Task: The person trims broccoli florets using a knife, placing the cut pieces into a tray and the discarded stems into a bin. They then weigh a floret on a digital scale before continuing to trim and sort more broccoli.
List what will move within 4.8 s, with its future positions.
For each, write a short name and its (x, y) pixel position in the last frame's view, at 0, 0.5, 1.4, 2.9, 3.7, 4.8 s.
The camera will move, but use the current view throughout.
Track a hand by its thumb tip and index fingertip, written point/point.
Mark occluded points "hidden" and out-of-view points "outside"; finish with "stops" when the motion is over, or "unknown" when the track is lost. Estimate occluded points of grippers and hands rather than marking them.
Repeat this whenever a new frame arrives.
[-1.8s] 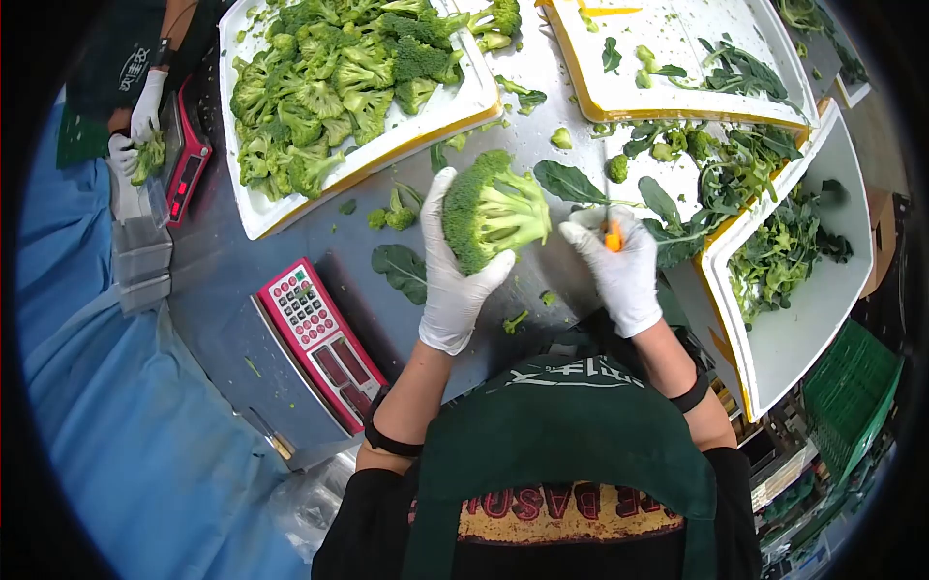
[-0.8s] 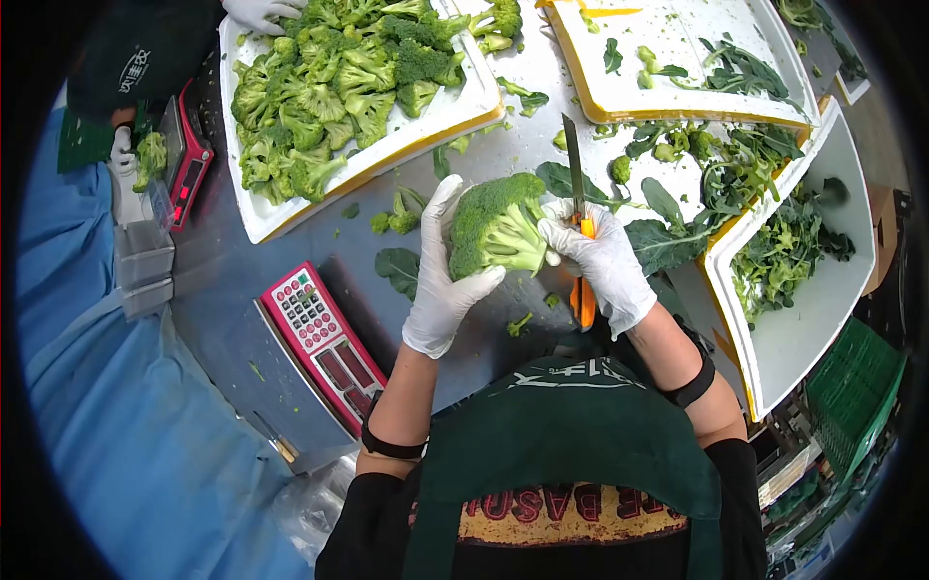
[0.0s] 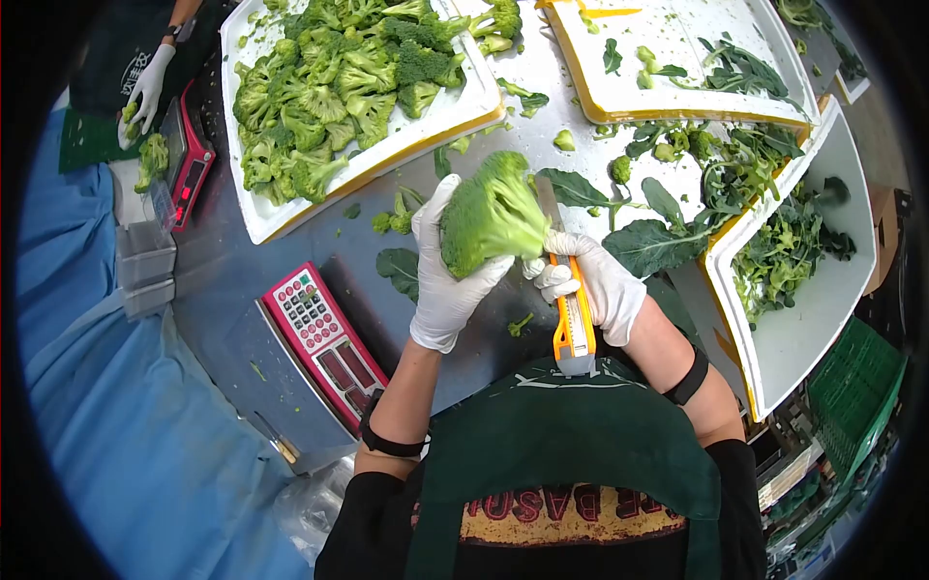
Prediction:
orange-handled utility knife: (563, 275) (572, 228) (601, 228) (479, 111) (571, 259) (609, 233)
large broccoli head: (491, 217) (507, 218) (541, 227) (464, 235) (492, 225) (500, 226)
left hand: (513, 262)/(455, 185) (508, 255)/(485, 185) (540, 279)/(478, 200) (473, 272)/(425, 203) (489, 270)/(467, 192) (528, 170)/(553, 137)
right hand: (540, 238)/(532, 240) (531, 242)/(529, 205) (567, 253)/(568, 205) (432, 117)/(435, 102) (582, 278)/(570, 252) (597, 238)/(595, 222)

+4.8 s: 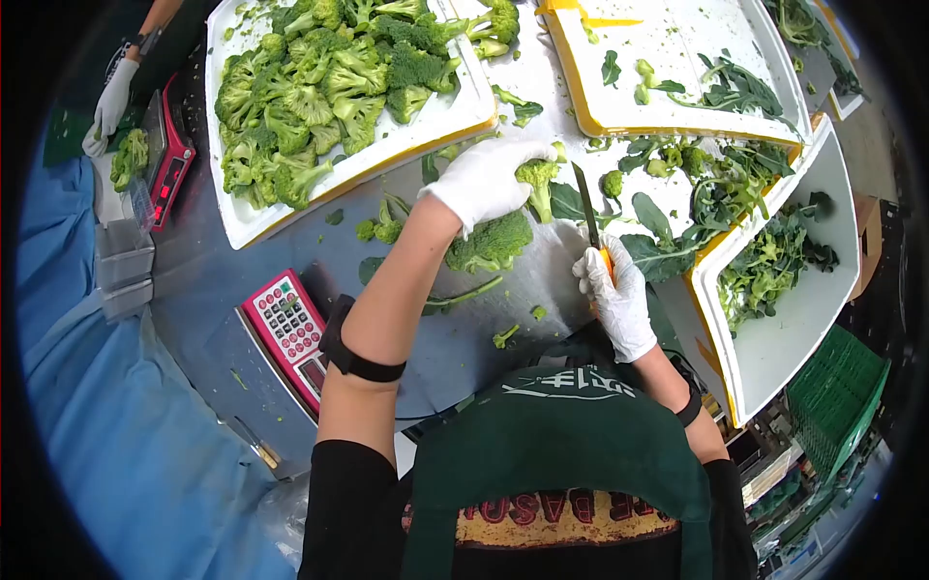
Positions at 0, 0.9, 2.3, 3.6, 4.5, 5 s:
orange-handled utility knife: (599, 249) (591, 257) (568, 267) (599, 237) (602, 215) (618, 226)
large broccoli head: (489, 239) (510, 214) (518, 204) (497, 228) (492, 233) (489, 235)
fan-shaped broccoli floret: hidden hidden hidden (535, 149) (559, 186) (412, 244)
left hand: (520, 183)/(548, 150) (493, 258)/(487, 184) (526, 237)/(495, 169) (500, 239)/(497, 176) (567, 208)/(559, 151) (381, 249)/(427, 178)
right hand: (587, 255)/(585, 237) (579, 261)/(576, 241) (560, 273)/(570, 271) (591, 241)/(582, 235) (592, 226)/(605, 200) (602, 229)/(604, 213)

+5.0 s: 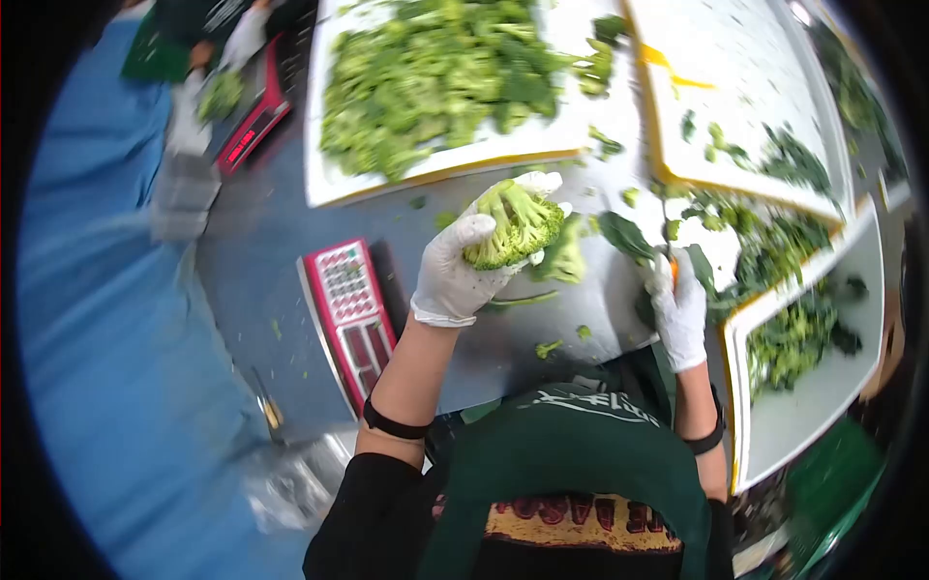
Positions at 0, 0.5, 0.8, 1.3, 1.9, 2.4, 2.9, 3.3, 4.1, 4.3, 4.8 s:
orange-handled utility knife: (672, 264) (624, 255) (633, 232) (619, 240) (613, 244) (619, 256) (653, 265) (629, 291) (670, 274) (664, 288) (630, 302)
fan-shaped broccoli floret: (514, 225) (282, 328) (274, 344) (287, 327) hidden hidden hidden hidden hidden hidden hidden
left hand: (488, 221)/(532, 178) (292, 320)/(259, 311) (218, 352)/(194, 348) (311, 318)/(273, 303) (440, 142)/(394, 93) (562, 268)/(550, 198) (564, 252)/(541, 191) (570, 249)/(534, 193) (570, 261)/(534, 186) stops
right hand: (659, 263)/(662, 251) (612, 257)/(611, 246) (611, 228)/(615, 212) (586, 264)/(600, 217) (580, 261)/(591, 228) (585, 267)/(591, 234) (613, 275)/(620, 236) (628, 301)/(628, 270) (639, 264)/(634, 249) (629, 280)/(622, 258) (630, 305)/(625, 265)

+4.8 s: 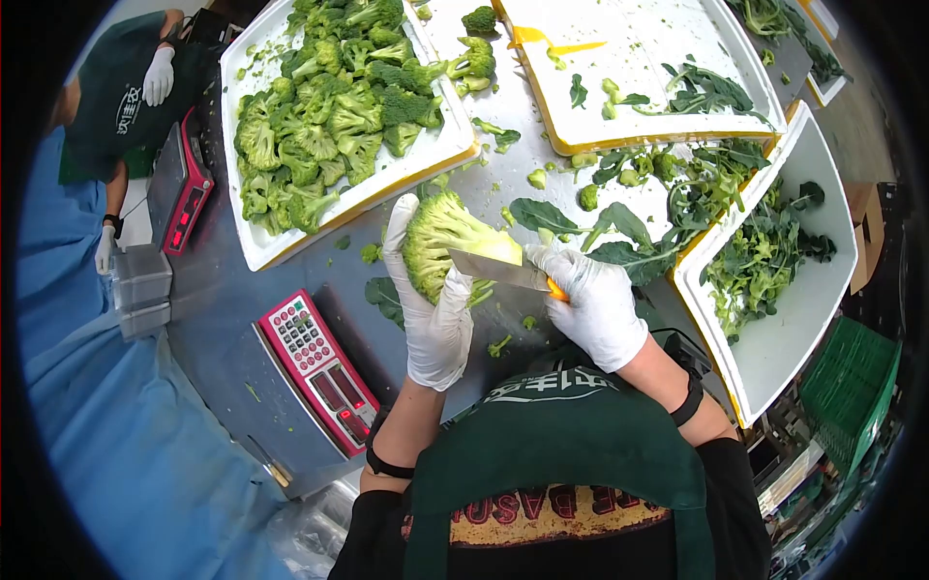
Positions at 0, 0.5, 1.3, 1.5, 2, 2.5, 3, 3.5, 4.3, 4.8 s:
orange-handled utility knife: (546, 284) (552, 274) (569, 252) (579, 234) (556, 254) (558, 263) (535, 281) (530, 282) (556, 286) (562, 277)
large broccoli head: (454, 246) (460, 249) (489, 245) (497, 233) (479, 231) (459, 222) (454, 227) (475, 238) (450, 242) (444, 235)
left hand: (466, 267)/(407, 208) (470, 270)/(425, 203) (465, 263)/(450, 204) (507, 284)/(457, 206) (471, 255)/(453, 206) (456, 249)/(423, 198) (455, 248)/(426, 206) (474, 261)/(449, 214) (454, 258)/(434, 216) (475, 220)/(482, 178)
right hand: (548, 287)/(529, 251) (553, 268)/(542, 228) (529, 269)/(525, 214) (537, 243)/(536, 234) (525, 246)/(521, 263) (544, 274)/(541, 248) (534, 290)/(537, 275) (526, 289)/(533, 279) (554, 295)/(560, 291) (562, 284)/(564, 274)

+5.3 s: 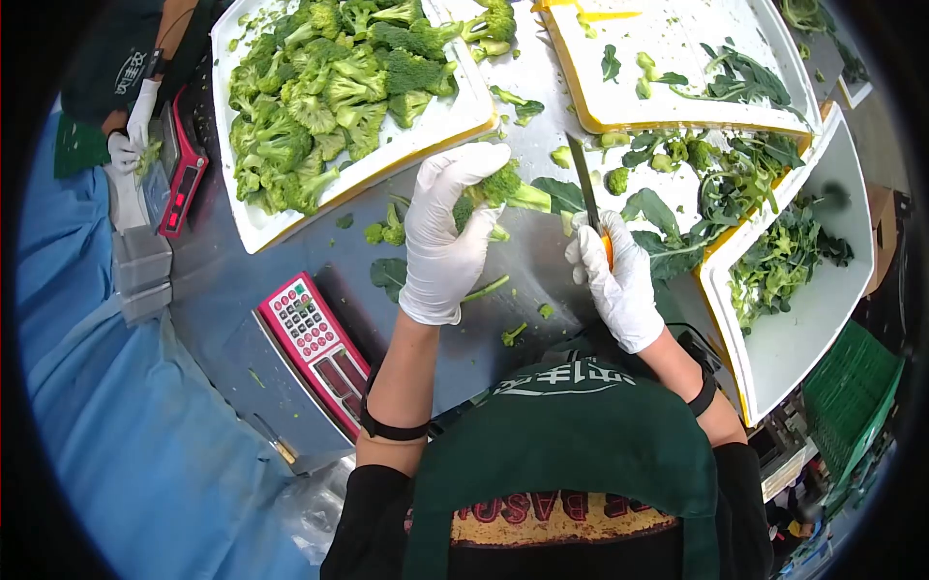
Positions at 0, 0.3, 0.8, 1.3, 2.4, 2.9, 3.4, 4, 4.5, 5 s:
orange-handled utility knife: (599, 235) (589, 219) (595, 225) (584, 224) (606, 233) (593, 225) (606, 222) (559, 243) (577, 240) (547, 261)
large broccoli head: (472, 217) (472, 217) (472, 217) (472, 217) (472, 217) (472, 217) (472, 217) (494, 225) (497, 219) (486, 208)
long-stemmed broccoli floret: (507, 186) (515, 199) (523, 222) (524, 226) (478, 193) (514, 210) (312, 74) hidden hidden hidden
left hand: (492, 205)/(497, 160) (492, 217)/(498, 170) (515, 227)/(524, 171) (520, 229)/(525, 189) (471, 199)/(464, 146) (512, 247)/(510, 171) (327, 104)/(286, 92) (487, 251)/(465, 188) (481, 249)/(465, 195) (477, 237)/(458, 195)
right hand: (577, 240)/(576, 225) (551, 225)/(551, 199) (540, 244)/(548, 208) (548, 228)/(561, 208) (561, 234)/(561, 205) (547, 230)/(543, 196) (578, 207)/(561, 194) (525, 255)/(531, 200) (544, 251)/(545, 214) (552, 274)/(552, 259)

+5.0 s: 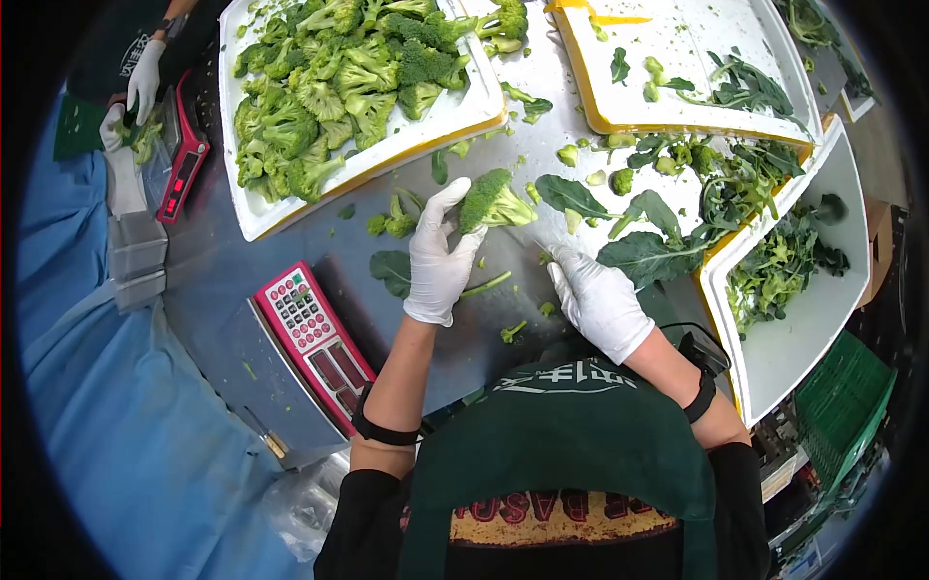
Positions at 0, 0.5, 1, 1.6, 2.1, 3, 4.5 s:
orange-handled utility knife: (552, 257) (551, 254) (545, 250) (601, 252) (555, 235) (599, 215) (558, 222)
large broccoli head: (493, 202) (498, 207) (502, 209) (474, 200) (503, 240) (478, 273) (495, 286)
small broccoli floret: hidden hidden hidden hidden hidden (532, 211) (490, 230)
left hand: (483, 230)/(465, 187) (484, 233)/(481, 193) (501, 237)/(483, 190) (449, 171)/(464, 153) (477, 199)/(501, 184) (463, 224)/(515, 184) (505, 261)/(484, 204)
right hand: (557, 270)/(557, 255) (557, 269)/(561, 260) (548, 263)/(553, 260) (585, 253)/(589, 234) (556, 229)/(555, 215) (566, 206)/(551, 187) (582, 225)/(574, 194)

